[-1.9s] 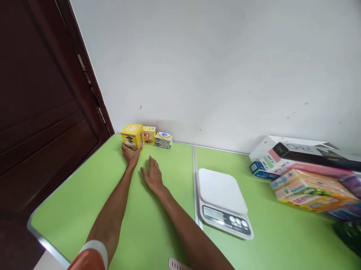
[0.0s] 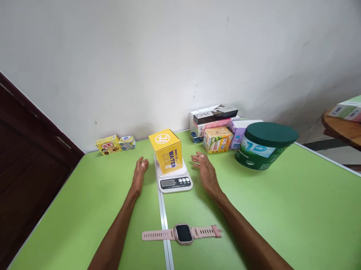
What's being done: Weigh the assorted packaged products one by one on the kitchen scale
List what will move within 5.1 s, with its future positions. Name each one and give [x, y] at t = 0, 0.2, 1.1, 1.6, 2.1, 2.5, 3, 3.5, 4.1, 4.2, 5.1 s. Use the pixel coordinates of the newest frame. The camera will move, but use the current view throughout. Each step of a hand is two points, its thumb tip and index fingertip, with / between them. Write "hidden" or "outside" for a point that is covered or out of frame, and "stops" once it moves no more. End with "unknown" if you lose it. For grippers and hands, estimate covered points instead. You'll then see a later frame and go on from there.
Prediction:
yellow cube box marked WATER: [166, 151] [166, 151] [180, 145] [223, 148] [228, 149] stops
white and yellow soap pack: [127, 143] [127, 143] [127, 143] [127, 143] [127, 143] [127, 143] [129, 143] [128, 159] [165, 164] stops
left hand: [144, 162]/[144, 156] [144, 165]/[144, 162] [185, 159]/[172, 138] [231, 164]/[213, 139] [166, 155]/[156, 142] [129, 157]/[120, 151] [130, 151]/[124, 147] [127, 164]/[124, 163] [160, 170]/[158, 169] [162, 170]/[160, 169] [146, 172]/[146, 170]
right hand: [198, 155]/[192, 154] [198, 157]/[192, 159] [194, 163]/[198, 147] [228, 169]/[244, 154] [218, 173]/[225, 155] [140, 153]/[143, 141] [129, 147]/[133, 140] [133, 164]/[133, 155] [173, 171]/[170, 158] [175, 171]/[172, 157] [191, 167]/[193, 159]

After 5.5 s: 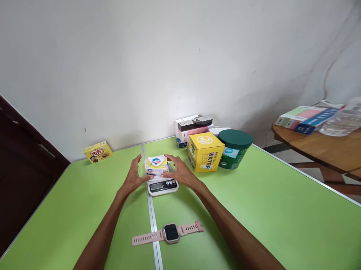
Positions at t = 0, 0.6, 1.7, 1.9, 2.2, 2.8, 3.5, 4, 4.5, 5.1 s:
white and yellow soap pack: [156, 166] [166, 172] [252, 175] stops
long yellow snack box with red logo: [98, 152] [98, 152] [98, 152] [98, 152] [98, 152] [100, 153] [100, 166] [114, 170] [155, 165] [155, 165]
left hand: [153, 176]/[141, 156] [163, 182]/[159, 168] [219, 194]/[207, 173] [148, 177]/[143, 168] [110, 173]/[100, 169] [101, 163]/[88, 160] [104, 177]/[91, 174] [121, 190]/[104, 181] [151, 187]/[139, 172] [133, 182]/[128, 176]
right hand: [163, 176]/[163, 156] [175, 184]/[173, 165] unknown

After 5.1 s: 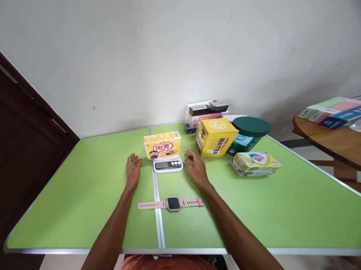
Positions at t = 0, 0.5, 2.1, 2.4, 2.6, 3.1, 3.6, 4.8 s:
yellow cube box marked WATER: [216, 137] [216, 137] [216, 137] [216, 137] [216, 137] [214, 133] [172, 133] [163, 138]
long yellow snack box with red logo: [162, 146] [162, 146] [227, 162] [232, 163] stops
left hand: [140, 160]/[135, 154] [144, 161]/[139, 153] [220, 190]/[205, 159] [211, 177]/[200, 154] [205, 149]/[194, 133] [217, 140]/[203, 121] [171, 137]/[161, 120] [152, 159]/[147, 149]
right hand: [186, 159]/[185, 150] [185, 160]/[182, 151] [238, 180]/[249, 165] [260, 184]/[265, 170] [264, 154]/[262, 143] [224, 128]/[226, 129] [179, 129]/[179, 125] [177, 154]/[178, 147]

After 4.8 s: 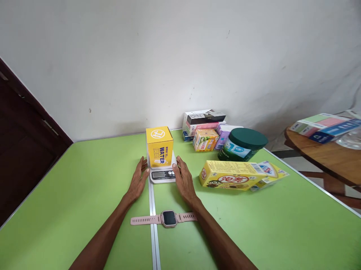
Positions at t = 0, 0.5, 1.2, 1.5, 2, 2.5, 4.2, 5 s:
yellow cube box marked WATER: [160, 146] [160, 146] [138, 143] [104, 150] [107, 136] [107, 133] stops
round dark green tub: [243, 146] [243, 146] [243, 146] [243, 146] [243, 146] [243, 146] [216, 144] [157, 145]
left hand: [148, 168]/[143, 157] [150, 170]/[142, 157] [148, 157]/[131, 150] [116, 160]/[101, 157] [118, 145]/[106, 142] [117, 144]/[98, 139] [226, 153]/[214, 136] [161, 151]/[153, 137]
right hand: [174, 164]/[176, 156] [177, 163]/[176, 157] [142, 153]/[142, 145] [104, 156]/[107, 151] [106, 150]/[114, 141] [107, 167]/[113, 152] [220, 132]/[219, 139] [154, 133]/[163, 145]

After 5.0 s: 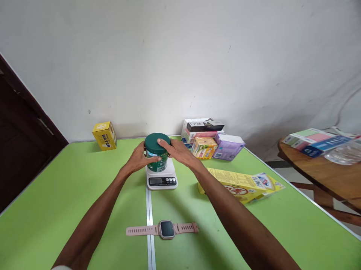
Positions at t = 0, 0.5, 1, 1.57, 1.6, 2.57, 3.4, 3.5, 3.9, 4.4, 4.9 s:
long yellow snack box with red logo: [235, 186] [235, 186] [235, 186] [235, 186] [235, 186] [235, 186] [235, 186] [235, 186] [235, 186] [228, 182] [172, 153]
round dark green tub: [157, 151] [157, 152] [157, 152] [159, 149] [158, 148] [124, 134] [118, 133] stops
left hand: [161, 157]/[154, 143] [135, 162]/[134, 158] [138, 164]/[133, 159] [166, 163]/[148, 147] [165, 163]/[148, 147] [129, 138]/[119, 136] [119, 144]/[103, 143] [121, 145]/[103, 141] [134, 155]/[118, 146] [222, 184]/[217, 165] [166, 156]/[158, 142]
right hand: [156, 139]/[163, 151] [183, 160]/[179, 157] [187, 163]/[181, 159] [171, 162]/[168, 153] [170, 161]/[168, 153] [123, 138]/[128, 134] [113, 148]/[121, 138] [112, 160]/[118, 146] [259, 189]/[263, 179] [267, 198]/[263, 185] [193, 161]/[195, 147]

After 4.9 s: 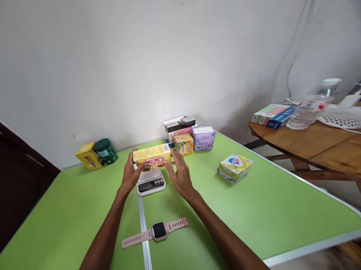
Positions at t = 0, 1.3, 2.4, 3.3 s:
long yellow snack box with red logo: [152, 157] [146, 162] [90, 172] [84, 171]
left hand: [146, 162]/[138, 150] [138, 176]/[129, 165] [92, 180]/[78, 178] [88, 187]/[78, 185]
right hand: [167, 161]/[168, 147] [160, 171]/[160, 160] [92, 183]/[101, 170] [153, 186]/[150, 173]

